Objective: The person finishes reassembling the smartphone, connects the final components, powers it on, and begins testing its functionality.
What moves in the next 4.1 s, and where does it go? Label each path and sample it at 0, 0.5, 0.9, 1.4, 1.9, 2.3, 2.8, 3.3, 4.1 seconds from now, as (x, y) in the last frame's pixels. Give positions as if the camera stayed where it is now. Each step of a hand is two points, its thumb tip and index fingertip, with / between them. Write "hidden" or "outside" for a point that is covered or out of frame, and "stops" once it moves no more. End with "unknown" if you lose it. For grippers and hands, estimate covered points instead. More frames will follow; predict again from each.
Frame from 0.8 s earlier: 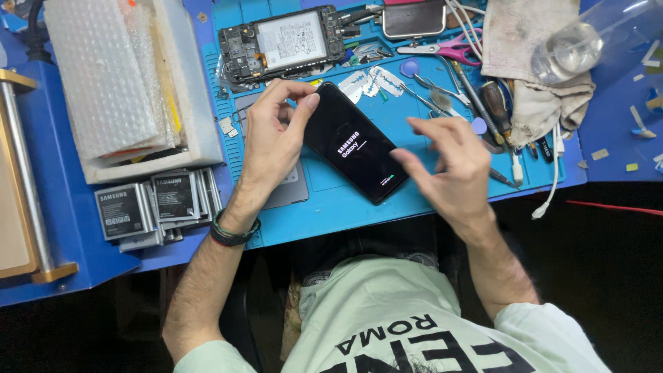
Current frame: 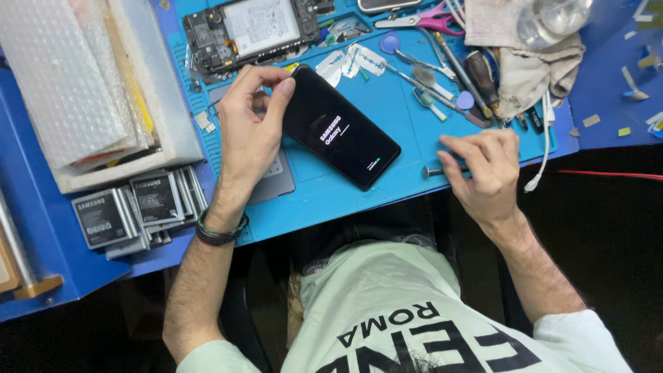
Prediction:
slim metal screwdriver: (445, 170) (468, 116) (431, 75) hidden hidden hidden (457, 65) stops
metal tweezers: (423, 86) (423, 86) (423, 86) (411, 61) (417, 49) (424, 54) (431, 60) stops
left hand: (288, 80)/(292, 78) (287, 81)/(292, 84) (285, 82)/(290, 86) (287, 82)/(289, 87) (285, 81)/(289, 83) (283, 81)/(289, 83) (273, 74)/(283, 71) (279, 78)/(287, 71) (285, 82)/(286, 71)
right hand: (440, 149)/(444, 137) (464, 120)/(473, 114) (417, 75)/(429, 57) (425, 61)/(428, 59) (431, 62)/(426, 50) (359, 67)/(368, 57) (339, 92)/(332, 87) (339, 96)/(335, 94) (338, 91)/(347, 94)

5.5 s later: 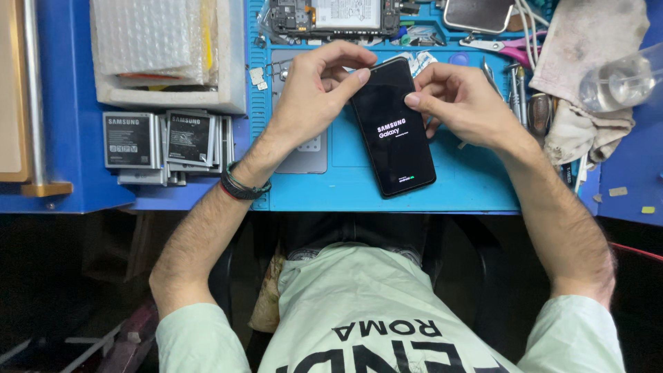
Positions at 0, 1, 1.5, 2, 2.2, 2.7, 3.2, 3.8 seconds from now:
left hand: (367, 71)/(375, 62) (367, 72)/(368, 76) stops

